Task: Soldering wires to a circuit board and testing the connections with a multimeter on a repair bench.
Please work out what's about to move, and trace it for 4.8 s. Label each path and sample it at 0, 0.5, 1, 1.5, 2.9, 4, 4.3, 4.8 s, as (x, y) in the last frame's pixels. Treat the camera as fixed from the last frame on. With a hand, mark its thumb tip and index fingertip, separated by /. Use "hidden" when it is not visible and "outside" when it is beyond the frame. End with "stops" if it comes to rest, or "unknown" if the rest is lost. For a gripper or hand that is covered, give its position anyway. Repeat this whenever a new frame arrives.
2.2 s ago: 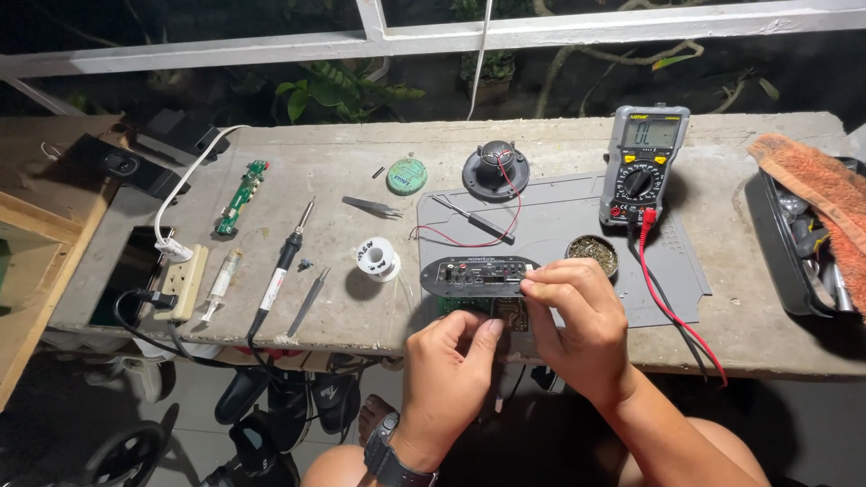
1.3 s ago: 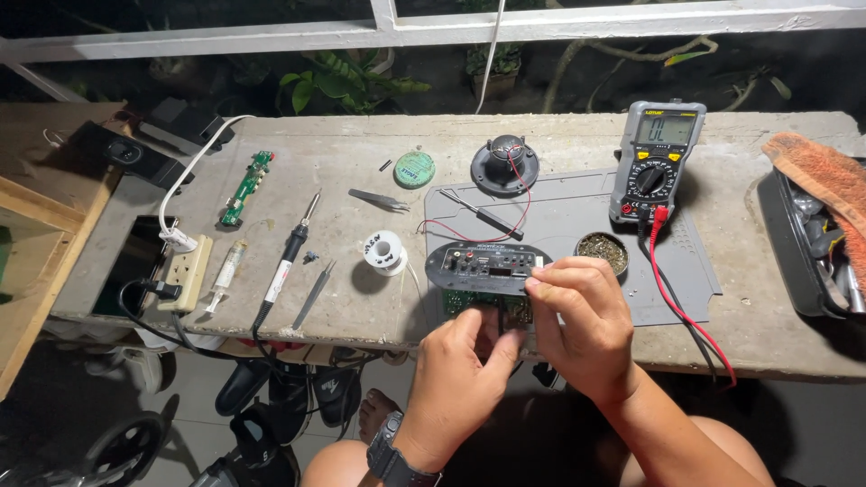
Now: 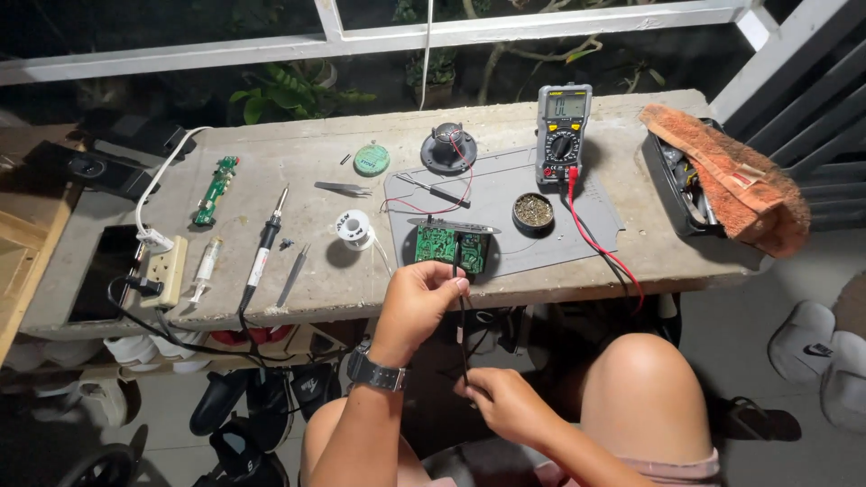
black cable: (461, 338) (490, 360) (485, 377) (459, 439) (473, 480) (506, 435) (482, 412) (488, 361)
left hand: (467, 281)/(467, 279) (444, 276)/(428, 253) (533, 460)/(536, 476) (499, 448)/(500, 411) (428, 450)/(451, 422) (470, 432)/(490, 432) (367, 429)/(390, 425) (312, 427)/(333, 430)
right hand: (472, 391)/(461, 398) (520, 403)/(525, 408) (503, 417)/(497, 396) (560, 456)/(552, 442) outside (540, 434)/(532, 426) (603, 402)/(588, 398) (676, 323)/(668, 316)

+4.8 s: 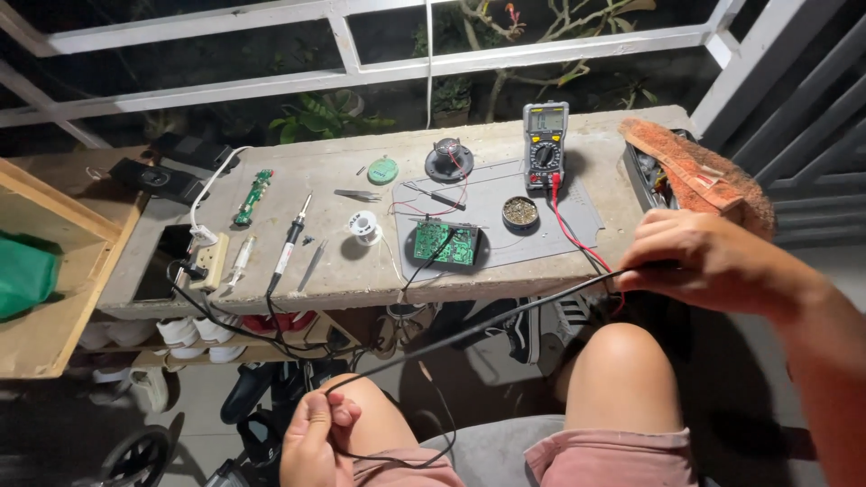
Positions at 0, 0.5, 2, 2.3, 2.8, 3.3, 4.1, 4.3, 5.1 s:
black cable: (467, 333) (524, 287) (464, 311) (450, 329) (455, 310) stops
soldering iron: (290, 243) (290, 243) (290, 243) (290, 243) (290, 243) (280, 239) (462, 209) (482, 207) (476, 200)
thin red and black speaker wire: (421, 214) (421, 214) (421, 214) (421, 214) (421, 214) (421, 214) (421, 214) (420, 213) (411, 173)
left hand: (320, 395)/(338, 399) (532, 466)/(526, 466) (443, 304)/(445, 296) (400, 283)/(406, 280) (311, 265)/(320, 261) (240, 304)/(257, 301) (354, 237)/(362, 229) (383, 210)/(396, 196) (396, 205)/(396, 200)
right hand: (619, 292)/(618, 290) (557, 249)/(550, 235) (487, 337)/(485, 343) (469, 353)/(464, 343) (337, 238)/(332, 237) (273, 274)/(280, 272) (460, 235)/(451, 212) (471, 234)/(455, 212) (465, 214)/(456, 213)

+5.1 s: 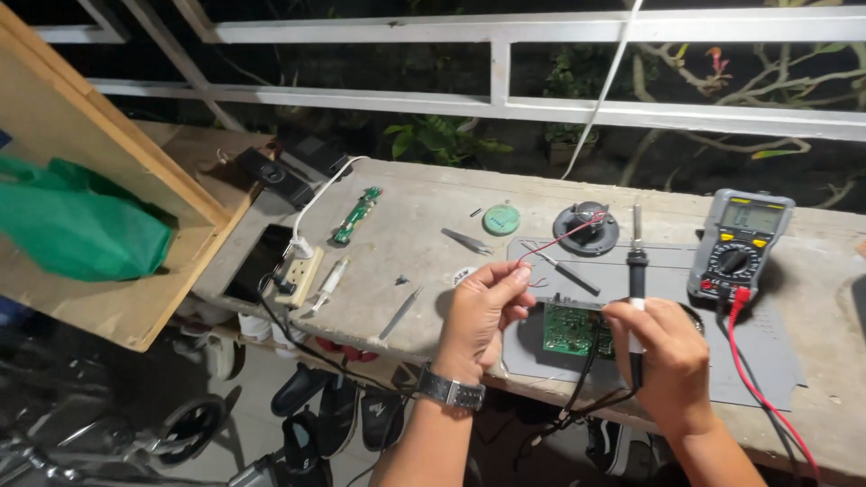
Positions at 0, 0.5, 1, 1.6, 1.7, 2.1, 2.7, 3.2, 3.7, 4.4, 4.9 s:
soldering iron: (636, 300) (633, 292) (673, 352) (718, 346) (712, 354) (688, 358) (677, 355) (668, 342) (665, 341) (662, 343) (652, 342)
thin red and black speaker wire: (555, 241) (532, 263) (551, 276) (577, 287) (587, 285) (602, 284) (603, 286) (591, 288) (572, 280) (561, 271) (557, 270)
left hand: (526, 275)/(526, 267) (507, 311)/(501, 306) (517, 323)/(514, 309) (524, 320)/(525, 311) (526, 321)/(528, 310) (532, 329)/(536, 309) (542, 336)/(541, 310) (544, 340)/(544, 319) (545, 342)/(546, 323) (534, 340)/(539, 328) (533, 344)/(539, 334)
right hand: (617, 314)/(607, 311) (610, 303)/(603, 303) (660, 377)/(682, 332) (721, 344)/(704, 336) (721, 348)/(701, 348) (696, 348)/(678, 349) (679, 340)/(663, 347) (666, 325)/(654, 335) (663, 324)/(653, 334) (664, 326)/(655, 334) (655, 324)/(647, 333)

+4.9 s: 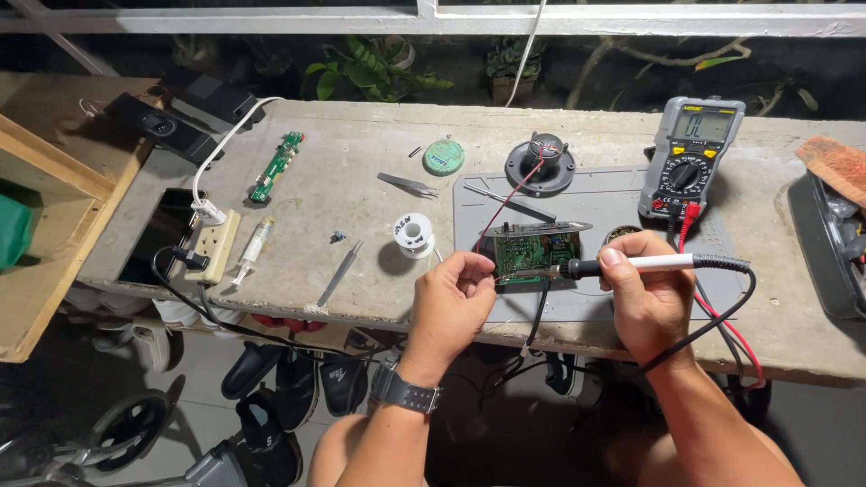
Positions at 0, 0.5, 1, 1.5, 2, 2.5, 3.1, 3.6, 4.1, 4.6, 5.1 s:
soldering iron: (608, 266) (602, 266) (603, 268) (603, 270) (602, 271) (602, 273) (604, 272) (603, 272) (601, 272) (599, 258) (599, 251)
right hand: (611, 246)/(603, 258) (605, 247)/(598, 260) (605, 253)/(600, 261) (605, 255)/(600, 259) (603, 260)/(600, 256) (601, 264)/(600, 256) (599, 266)/(600, 254) (599, 266)/(600, 254) (597, 265)/(597, 253) (596, 250)/(597, 247) (594, 239)/(596, 245)

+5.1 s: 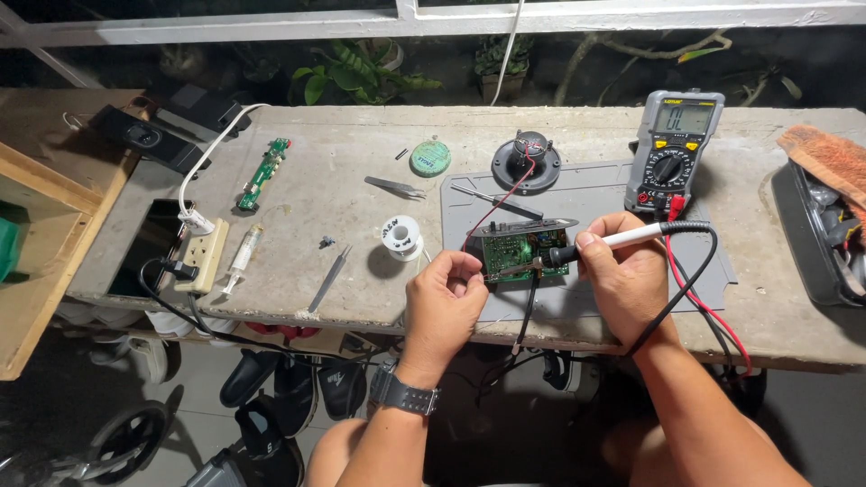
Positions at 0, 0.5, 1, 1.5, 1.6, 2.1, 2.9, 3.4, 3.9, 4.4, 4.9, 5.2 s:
soldering iron: (586, 248) (586, 249) (608, 251) (595, 253) (592, 253) (591, 252) (590, 254) (607, 252) (607, 253) (603, 255) (602, 256) (592, 260)
right hand: (581, 236)/(583, 241) (582, 238)/(584, 244) (607, 232)/(606, 240) (591, 239)/(591, 247) (588, 239)/(589, 248) (587, 239)/(588, 247) (588, 239)/(589, 248) (604, 234)/(604, 244) (606, 234)/(605, 245) (600, 236)/(601, 247) (599, 238)/(598, 247) (590, 245)/(590, 252)

